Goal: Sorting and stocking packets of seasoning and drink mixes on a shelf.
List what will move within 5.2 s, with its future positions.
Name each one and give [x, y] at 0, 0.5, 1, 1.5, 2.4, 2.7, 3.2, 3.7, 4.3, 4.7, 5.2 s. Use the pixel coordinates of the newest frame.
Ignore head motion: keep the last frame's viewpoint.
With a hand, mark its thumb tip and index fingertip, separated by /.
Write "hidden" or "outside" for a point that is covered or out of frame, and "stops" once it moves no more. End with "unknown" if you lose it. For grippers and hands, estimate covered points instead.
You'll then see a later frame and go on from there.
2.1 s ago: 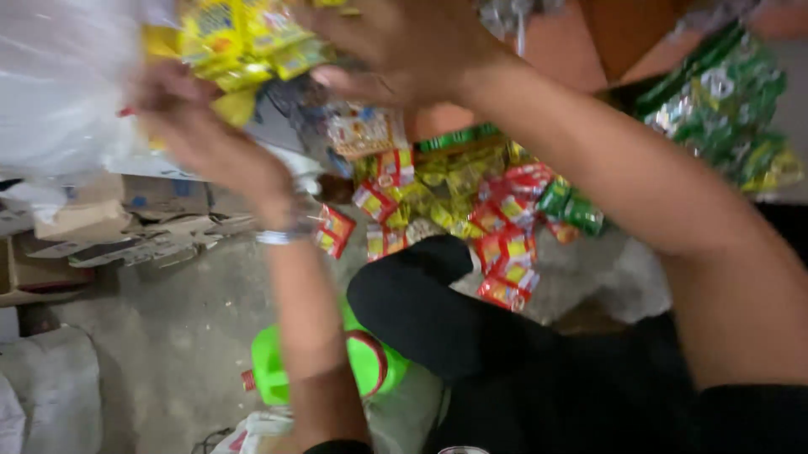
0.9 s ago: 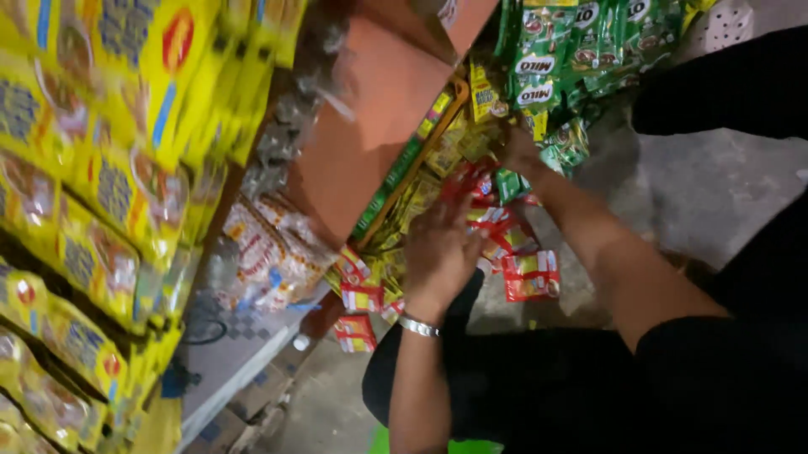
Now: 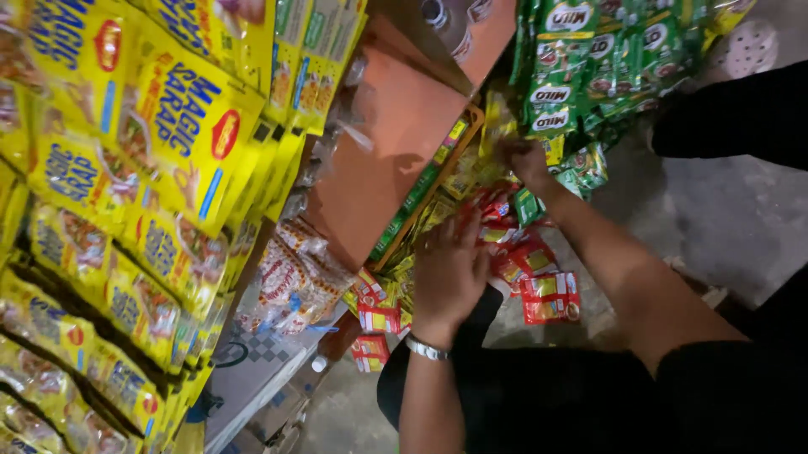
yellow Magic Sarap sachet strip: [497, 129] [465, 214] [390, 238] [425, 262] [411, 337] [403, 319] [433, 175] [402, 228] [384, 297] [374, 316] [305, 224]
left hand: [490, 249]/[475, 208] [481, 241]/[443, 201] [458, 263]/[456, 246] [382, 253]/[392, 246] [401, 336]/[397, 317] [378, 315]/[380, 304] [457, 273]/[457, 250] [348, 255]/[357, 246] [341, 298]/[348, 266] [350, 304]/[354, 277] [412, 289]/[402, 265]
right hand: [507, 152]/[497, 144] [483, 192]/[470, 180] [418, 336]/[349, 168] [452, 307]/[440, 289] [423, 331]/[419, 319] [423, 338]/[407, 302] [430, 232]/[408, 174] [425, 289]/[400, 251] [386, 330]/[376, 277] [380, 334]/[374, 296] [262, 347]/[246, 265]

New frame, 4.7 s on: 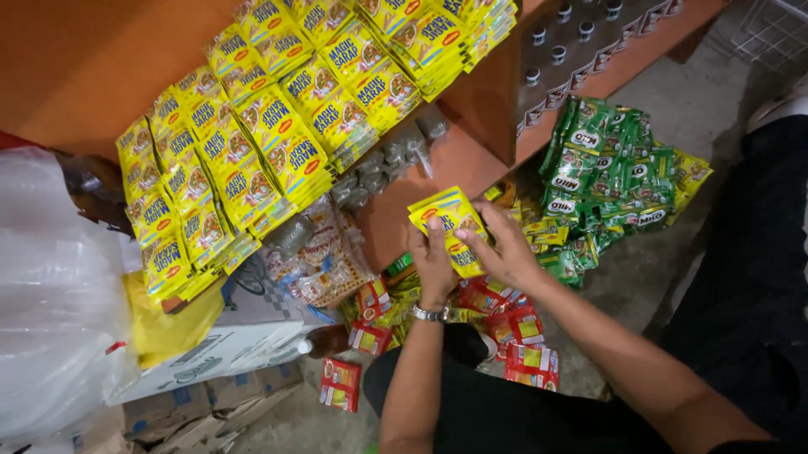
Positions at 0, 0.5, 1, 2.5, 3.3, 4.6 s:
yellow Magic Sarap sachet strip: [452, 230] [470, 117] [468, 138] [465, 206] [500, 177] [394, 148]
left hand: [436, 219]/[441, 209] [480, 228]/[477, 213] [433, 214]/[448, 221] [445, 230]/[452, 203] [444, 220]/[464, 198] [399, 161]/[326, 133]
right hand: [460, 230]/[464, 207] [484, 104]/[483, 79] [489, 117]/[471, 76] [478, 204]/[476, 175] [535, 163]/[512, 141] [394, 127]/[382, 53]

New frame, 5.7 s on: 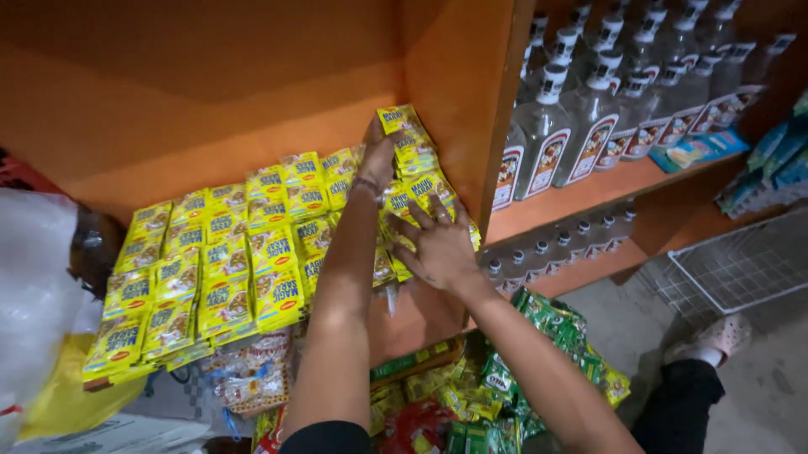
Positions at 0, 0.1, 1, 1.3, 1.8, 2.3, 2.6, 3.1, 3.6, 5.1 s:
yellow Magic Sarap sachet strip: hidden hidden [492, 406] [492, 406] [492, 406] [521, 404] [513, 411] [479, 395] [452, 412] [473, 399]
left hand: [400, 132]/[388, 113] [402, 131]/[392, 115] [392, 337]/[401, 320] [444, 415]/[445, 396] outside/[464, 445] outside/[461, 436] outside/[458, 429] [467, 446]/[452, 437] [424, 380]/[432, 382] [438, 403]/[440, 397]

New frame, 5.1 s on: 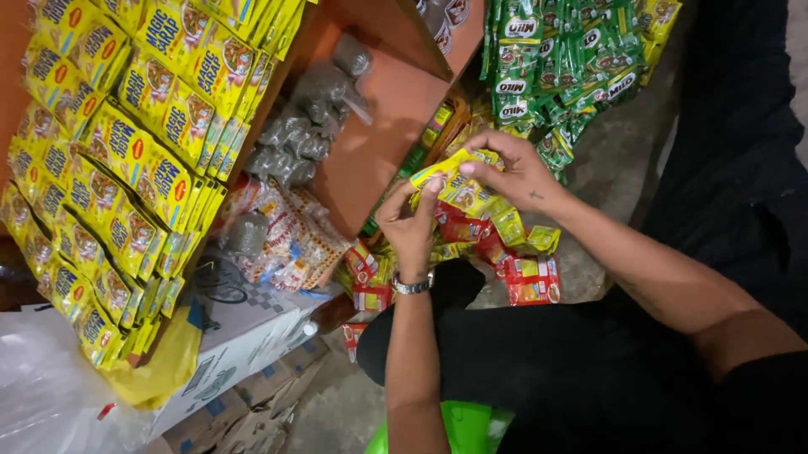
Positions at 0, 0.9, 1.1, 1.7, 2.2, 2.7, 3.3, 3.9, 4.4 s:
yellow Magic Sarap sachet strip: [460, 183] [457, 153] [471, 101] [461, 75] [462, 96] [443, 165] [425, 163] [423, 87] [433, 106]
left hand: [434, 182]/[432, 175] [452, 175]/[441, 155] [491, 187]/[487, 171] [450, 177]/[454, 168] [431, 172]/[432, 163] [393, 172]/[398, 155] [417, 170]/[408, 154] [463, 181]/[448, 157] [418, 170]/[422, 178]
right hand: [461, 177]/[456, 151] [457, 165]/[450, 146] [468, 102]/[466, 73] [461, 56]/[456, 25] [466, 96]/[457, 71] [442, 170]/[437, 144] [439, 173]/[438, 128] [431, 80]/[429, 45] [448, 83]/[440, 59]

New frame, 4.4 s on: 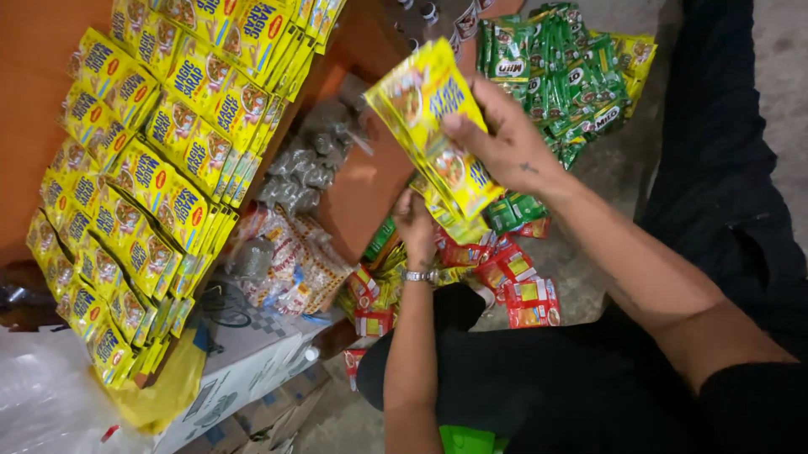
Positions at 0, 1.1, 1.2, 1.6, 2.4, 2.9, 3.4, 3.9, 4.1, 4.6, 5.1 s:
yellow Magic Sarap sachet strip: [437, 136] [456, 189] [469, 179] [473, 151] [334, 129] outside outside outside outside hidden hidden
left hand: [424, 195]/[427, 203] [414, 188]/[419, 175] [420, 187]/[424, 180] [441, 186]/[463, 198] [352, 203]/[287, 171] outside outside outside outside [317, 194]/[325, 174] [451, 198]/[457, 190]
right hand: [450, 117]/[443, 96] [458, 175]/[453, 169] [472, 154]/[467, 143] [488, 125]/[475, 122] [332, 161]/[331, 106] [32, 14]/[55, 10] [82, 99]/[51, 65] [87, 92]/[49, 57] [114, 93]/[74, 63] [329, 94]/[328, 96] [548, 205]/[545, 205]

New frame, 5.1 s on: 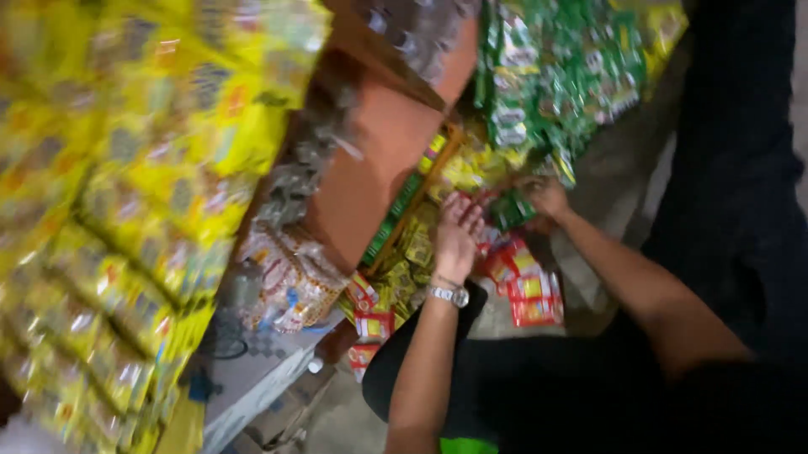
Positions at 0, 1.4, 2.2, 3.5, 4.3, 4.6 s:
small yellow Magic Sarap packet: hidden [448, 183] [388, 245] [419, 270] [420, 247] [405, 240]
left hand: [451, 202]/[457, 192] [408, 200]/[407, 190] [372, 270]/[371, 246] [412, 269]/[417, 261] [410, 245]/[417, 235] [402, 240]/[408, 231]
right hand: [544, 199]/[541, 199] [476, 166]/[474, 177] [414, 244]/[416, 251] [475, 219]/[471, 219] [462, 210]/[470, 182] [484, 188]/[474, 181]

